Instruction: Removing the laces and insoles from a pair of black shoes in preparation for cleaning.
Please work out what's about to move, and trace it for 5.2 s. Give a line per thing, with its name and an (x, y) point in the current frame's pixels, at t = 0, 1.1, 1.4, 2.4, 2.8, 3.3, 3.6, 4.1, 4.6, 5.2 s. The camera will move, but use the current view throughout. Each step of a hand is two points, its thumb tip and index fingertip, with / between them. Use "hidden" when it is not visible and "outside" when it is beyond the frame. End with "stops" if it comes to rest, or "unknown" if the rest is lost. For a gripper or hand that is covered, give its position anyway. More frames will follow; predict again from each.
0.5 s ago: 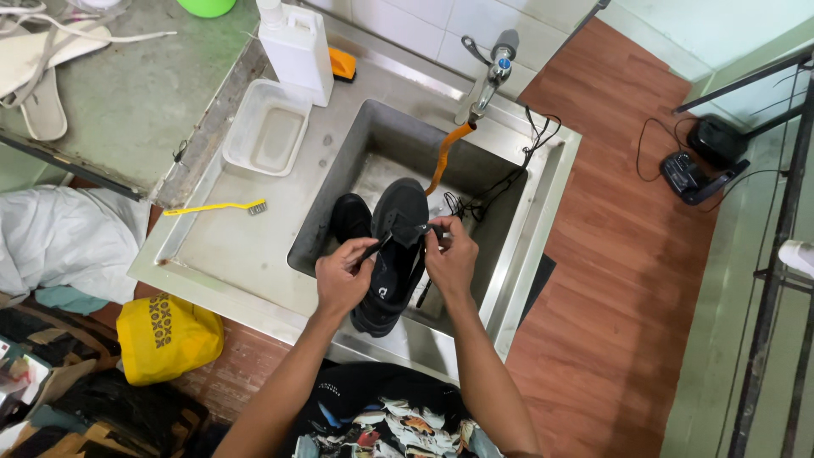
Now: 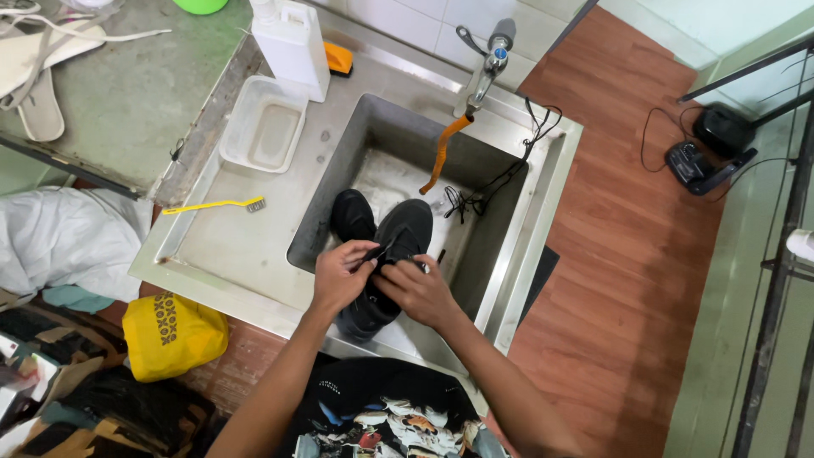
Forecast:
black shoe: (388, 265) (385, 273) (385, 271) (374, 292) (372, 283) (330, 238) (324, 229) (300, 241) (379, 227) (379, 226)
black shoe: (352, 219) (352, 219) (352, 219) (352, 219) (352, 219) (352, 219) (367, 240) (384, 233) (468, 281) (443, 260)
black insole with white logo: hidden hidden (381, 298) (249, 197) (215, 252) stops
black insole with white logo: hidden hidden hidden hidden hidden hidden hidden hidden (471, 320) (439, 309)
left hand: (373, 261)/(379, 245) (365, 272)/(374, 256) (369, 276)/(377, 261) (372, 270)/(368, 262) (363, 277)/(366, 260) (307, 247)/(300, 232) (298, 243)/(289, 231) (280, 253)/(274, 242) (368, 224)/(369, 213) (442, 287)/(437, 246)
right hand: (380, 277)/(381, 279) (373, 293)/(370, 288) (389, 285)/(383, 280) (257, 180)/(259, 177) (379, 187)/(377, 168) (417, 269)/(413, 258) (380, 261)/(380, 240) (398, 230)/(394, 216) (504, 288)/(498, 271) (471, 267)/(475, 259)

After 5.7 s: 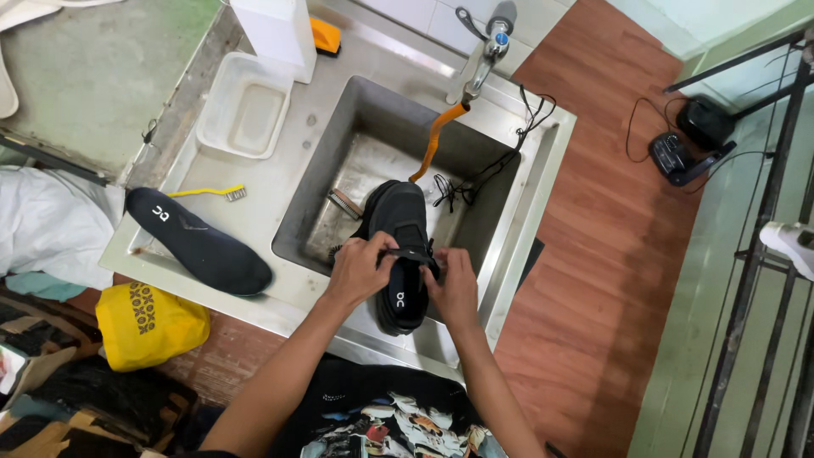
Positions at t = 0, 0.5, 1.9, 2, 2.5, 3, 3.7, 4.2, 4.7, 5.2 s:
black shoe: (402, 254) (304, 330) outside outside hidden outside (415, 409) (366, 352) (223, 312) (169, 338)
black insole with white logo: (402, 290) (403, 299) hidden hidden (411, 308) (424, 304) (453, 297) (473, 318) (409, 270) (115, 137)
left hand: (391, 251)/(393, 244) (395, 269)/(394, 263) (383, 295)/(380, 289) (383, 296)/(380, 289) (381, 284)/(379, 278) (401, 290)/(396, 284) (424, 300)/(416, 290) (409, 283)/(406, 274) (362, 291)/(360, 289) (360, 291)/(356, 284)
right hand: (423, 267)/(436, 250) (422, 314)/(425, 303) (419, 306)/(421, 293) (421, 299)/(422, 290) (413, 293)/(415, 287) (432, 317)/(441, 311) (462, 299)/(459, 299) (509, 337)/(502, 323) (427, 290)/(439, 295) (250, 221)/(255, 195)

